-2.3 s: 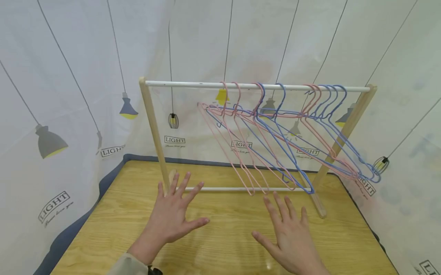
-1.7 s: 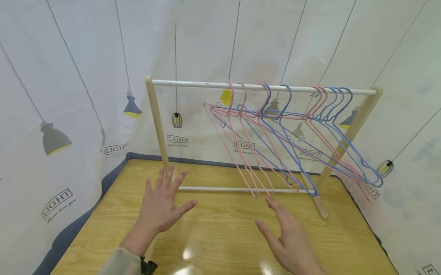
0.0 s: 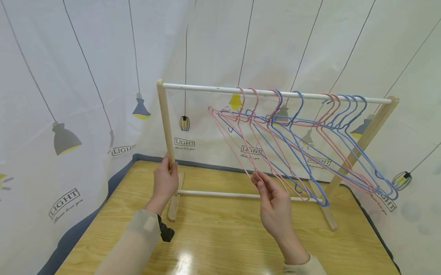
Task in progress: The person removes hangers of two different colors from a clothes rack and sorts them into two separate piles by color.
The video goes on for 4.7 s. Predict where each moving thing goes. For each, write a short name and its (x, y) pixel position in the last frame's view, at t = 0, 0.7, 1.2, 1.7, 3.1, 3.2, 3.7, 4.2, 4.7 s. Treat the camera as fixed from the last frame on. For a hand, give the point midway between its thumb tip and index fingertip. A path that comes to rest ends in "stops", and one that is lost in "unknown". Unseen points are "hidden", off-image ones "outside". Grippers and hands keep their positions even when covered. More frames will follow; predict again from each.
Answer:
pink wire hanger: (238, 143) (233, 140) (236, 139) (240, 138) (244, 217) (243, 222) (234, 251) (220, 264) (219, 264)
right hand: (257, 175) (262, 172) (268, 170) (275, 172) (304, 233) (304, 238) (289, 257) (270, 264) (279, 235)

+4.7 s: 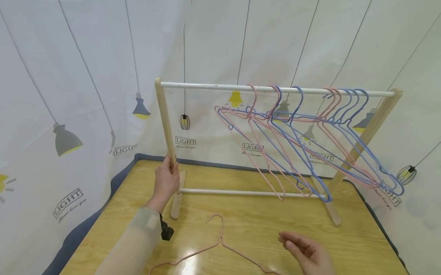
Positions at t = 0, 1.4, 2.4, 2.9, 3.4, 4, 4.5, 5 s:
pink wire hanger: (252, 143) (246, 140) (249, 136) (256, 142) (251, 189) (239, 233) (224, 256) (223, 259)
right hand: (280, 232) (277, 173) (297, 164) (311, 173) (310, 206) (298, 240) (280, 255) (291, 231)

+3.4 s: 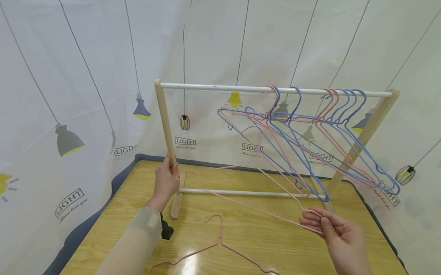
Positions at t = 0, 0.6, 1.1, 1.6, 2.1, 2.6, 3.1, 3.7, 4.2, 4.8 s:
pink wire hanger: (250, 189) (238, 233) (223, 255) stops
pink wire hanger: (267, 142) (267, 142) (267, 142) (267, 142) (267, 142) (263, 141) (258, 142) (265, 131) (266, 136) (256, 171)
right hand: (309, 206) (297, 240) (279, 254) (290, 230) (306, 201) (292, 178) (297, 171) (310, 167) (321, 174) (314, 200)

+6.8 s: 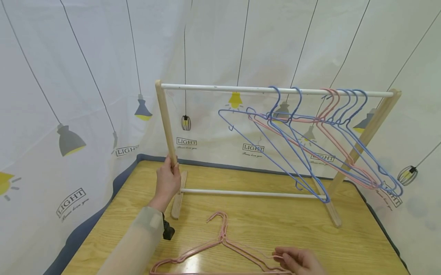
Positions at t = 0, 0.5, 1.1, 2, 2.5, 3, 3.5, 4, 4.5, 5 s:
blue wire hanger with small hooks: (271, 144) (271, 144) (271, 144) (266, 145) (260, 147) (263, 135) (270, 142) (266, 167) (265, 197) (277, 218)
right hand: (276, 247) (305, 212) (323, 195) (304, 184) (311, 180) (319, 173) (336, 175) (334, 194) (332, 214) (343, 233)

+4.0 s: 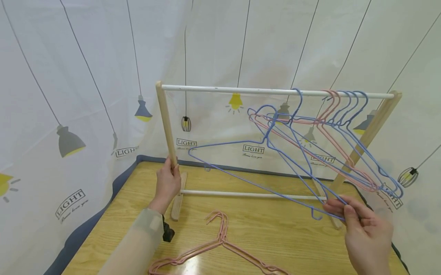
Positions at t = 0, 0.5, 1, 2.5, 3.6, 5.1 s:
blue wire hanger with small hooks: (266, 168) (266, 198) (277, 219) (299, 245) stops
right hand: (335, 195) (332, 216) (344, 235) (375, 245) (320, 193) (330, 174)

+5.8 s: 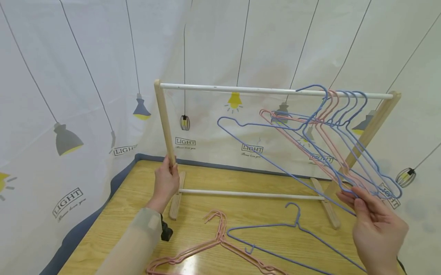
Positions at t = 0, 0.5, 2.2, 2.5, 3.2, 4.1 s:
blue notched wire hanger: (296, 153) (293, 181) hidden hidden (291, 247) (291, 247)
right hand: (347, 187) (349, 207) unknown

